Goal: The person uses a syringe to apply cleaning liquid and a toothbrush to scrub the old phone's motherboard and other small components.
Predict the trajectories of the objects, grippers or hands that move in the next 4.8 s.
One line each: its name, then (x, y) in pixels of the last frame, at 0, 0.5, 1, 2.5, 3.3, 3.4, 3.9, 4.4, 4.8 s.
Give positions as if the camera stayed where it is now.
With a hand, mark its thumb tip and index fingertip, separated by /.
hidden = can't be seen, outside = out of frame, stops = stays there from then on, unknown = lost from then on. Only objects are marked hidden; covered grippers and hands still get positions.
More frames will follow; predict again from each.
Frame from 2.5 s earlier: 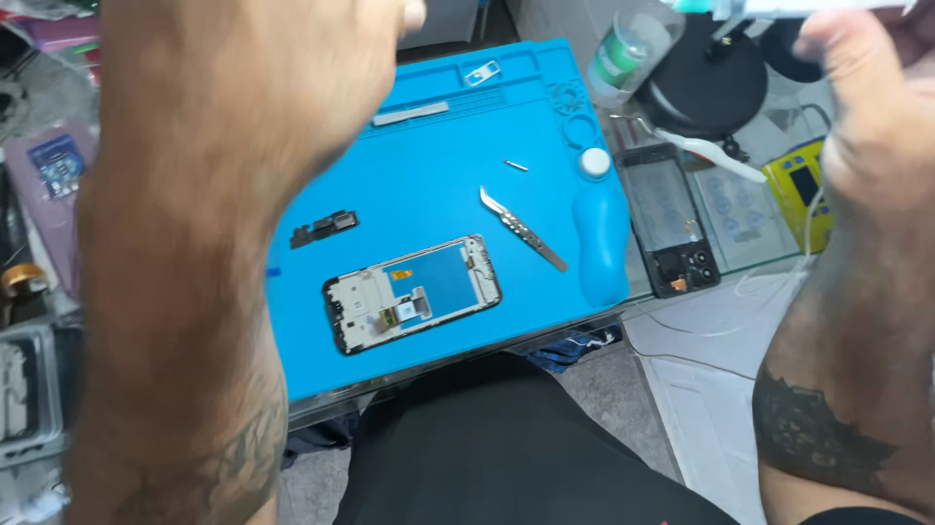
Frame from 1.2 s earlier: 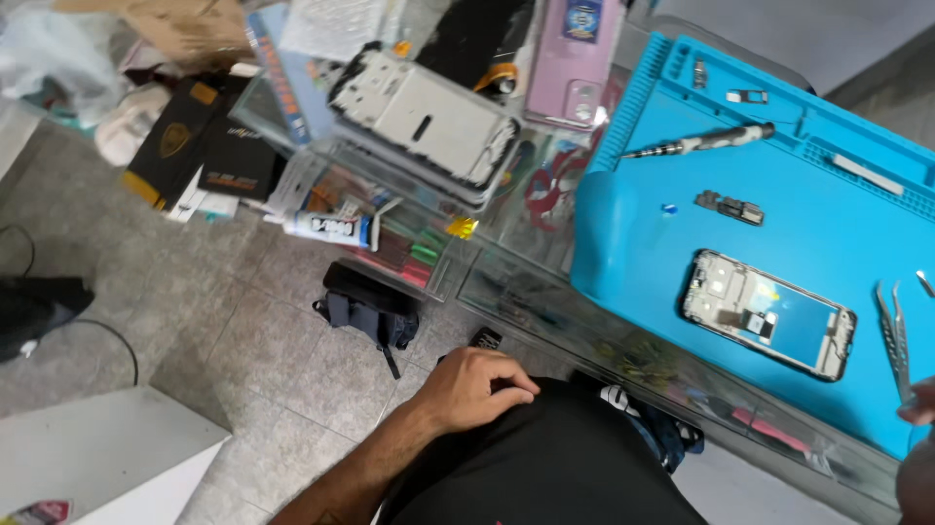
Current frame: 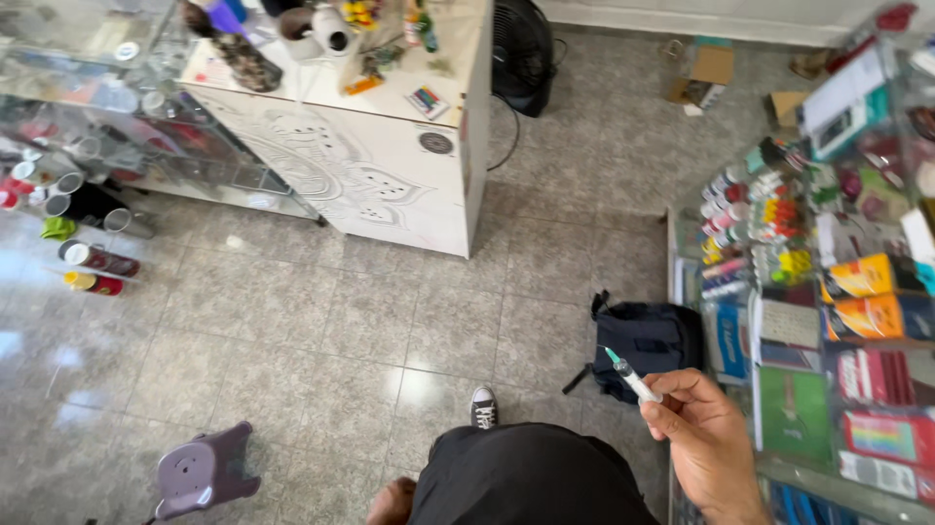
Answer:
syringe with green needle hub: (636, 382) (425, 260) (270, 177) (239, 256) (249, 269) (246, 268) (230, 255) (193, 248) (189, 244)
right hand: (648, 415)/(655, 396) (437, 279)/(443, 265) (281, 192)/(287, 176) (239, 276)/(253, 265) (256, 284)/(263, 274) (254, 284)/(259, 274) (238, 271)/(247, 259) (197, 266)/(210, 253) (192, 262)/(207, 248)

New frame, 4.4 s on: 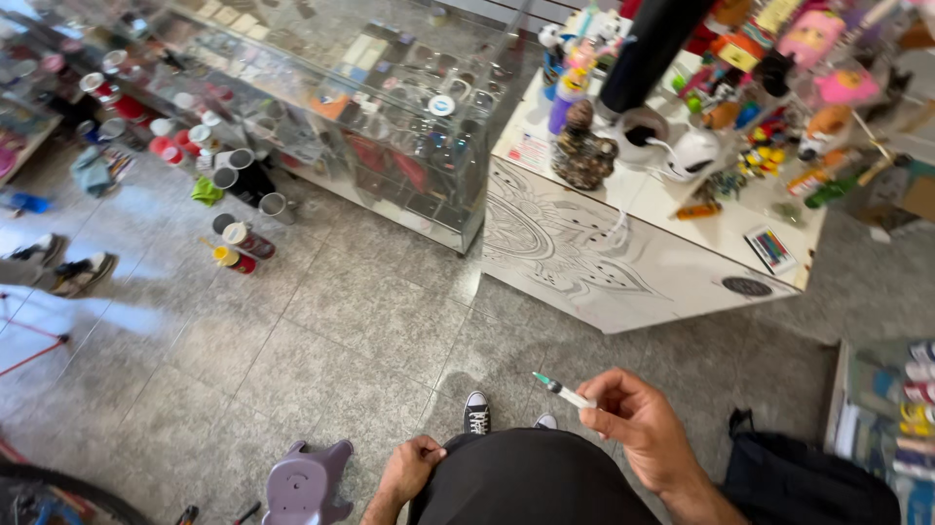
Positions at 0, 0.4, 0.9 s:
syringe with green needle hub: (570, 395) (577, 396) (616, 392)
left hand: (445, 461)/(443, 466) (434, 470)/(429, 474) (409, 477)/(403, 485)
right hand: (582, 424)/(594, 411) (588, 425)/(601, 409) (624, 421)/(634, 406)

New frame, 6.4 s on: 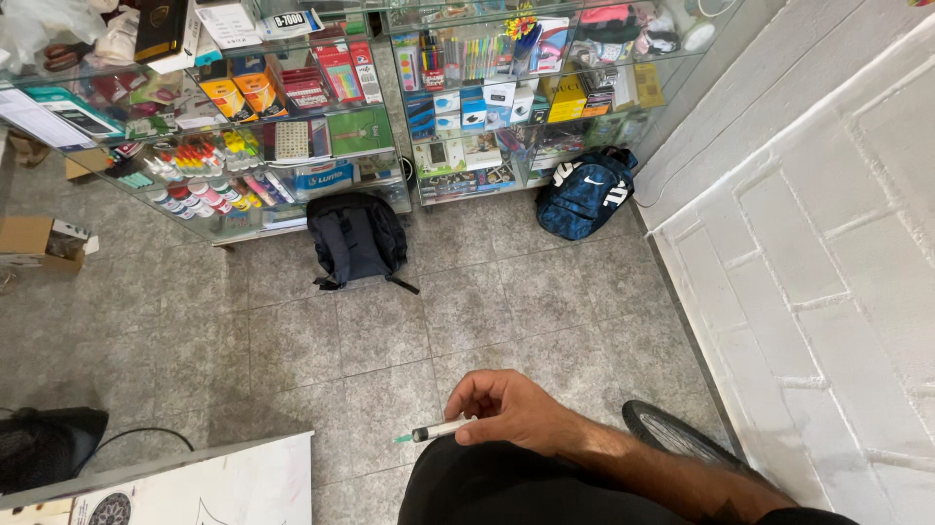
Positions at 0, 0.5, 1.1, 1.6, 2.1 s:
syringe with green needle hub: (443, 429) (435, 450) (398, 493) outside outside
right hand: (457, 448)/(454, 426) (450, 469)/(447, 447) (415, 504)/(407, 486) outside outside

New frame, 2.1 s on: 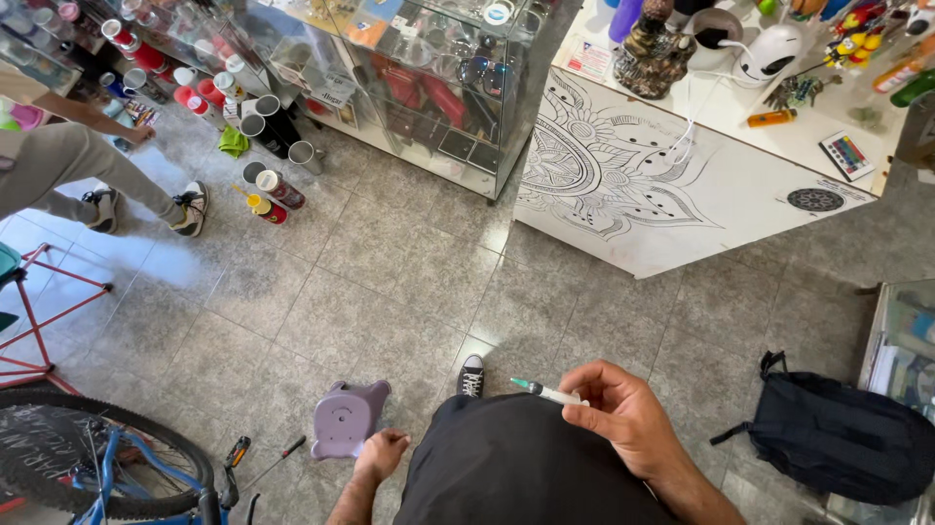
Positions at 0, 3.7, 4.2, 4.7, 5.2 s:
syringe with green needle hub: (557, 395) outside outside hidden hidden
right hand: (565, 419)/(568, 400) outside outside unknown

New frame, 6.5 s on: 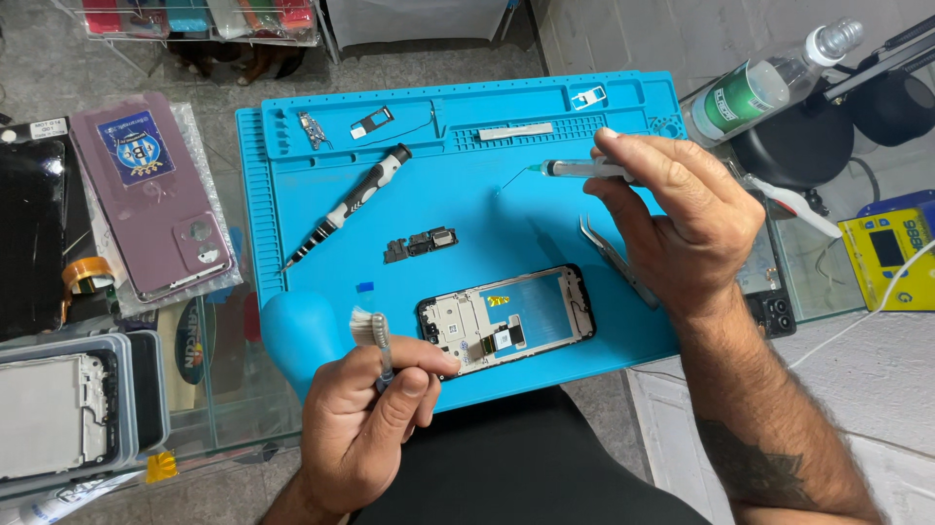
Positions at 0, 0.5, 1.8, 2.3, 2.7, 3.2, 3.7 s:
syringe with green needle hub: (584, 169) (587, 161) (683, 153) (625, 137) (605, 158) (604, 153) (527, 101)
clear blue toothbrush: (384, 367) (387, 370) (397, 372) (397, 376) (404, 375) (409, 372) (415, 375)
left hand: (421, 379)/(454, 369) (422, 381)/(456, 370) (431, 387)/(461, 373) (432, 393)/(462, 378) (436, 392)/(466, 378) (438, 390)/(470, 375) (441, 398)/(473, 382)
right hand: (586, 183)/(610, 149) (588, 173)/(612, 145) (693, 173)/(703, 156) (640, 155)/(636, 139) (625, 170)/(619, 156) (608, 170)/(611, 133) (524, 117)/(524, 94)

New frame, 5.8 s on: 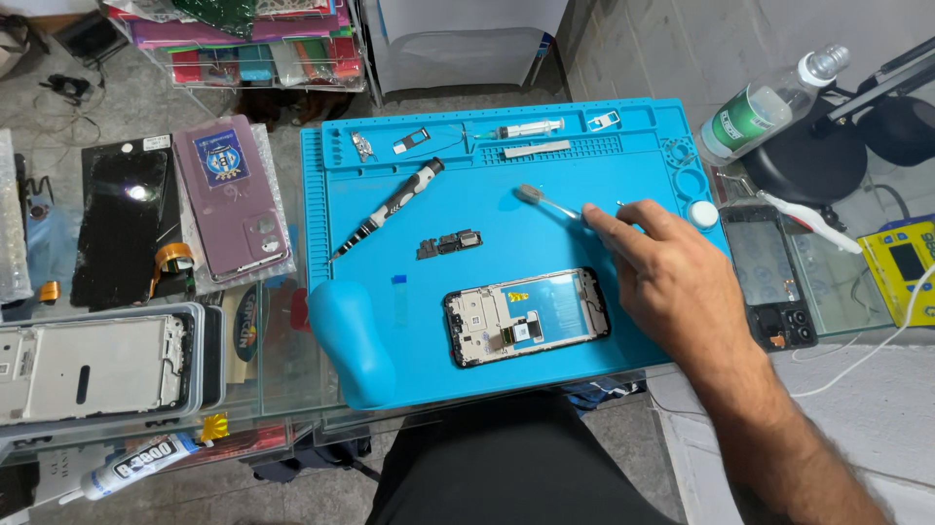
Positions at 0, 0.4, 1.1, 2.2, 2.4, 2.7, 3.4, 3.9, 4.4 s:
clear blue toothbrush: (580, 217) (557, 217) (575, 226) (560, 211) (571, 199) (592, 219) (554, 250) (531, 265) (529, 271)
small black phone speaker module: (449, 244) (449, 244) (449, 244) (514, 244) (510, 229) (478, 230) (464, 239) (469, 245) (471, 251)
left hand: (767, 295)/(700, 288) (653, 325)/(582, 314) (449, 290)/(449, 270) (519, 270)/(505, 202) (531, 260)/(491, 219) (496, 247)/(498, 253) (461, 276)/(457, 246) (464, 286)/(462, 250) (465, 288)/(467, 256)
right hand: (620, 252)/(586, 221) (604, 252)/(567, 215) (613, 249)/(585, 223) (539, 262)/(541, 282) (544, 257)/(543, 272) (598, 264)/(563, 267) (577, 263)/(561, 245) (559, 276)/(542, 262) (560, 274)/(544, 262)

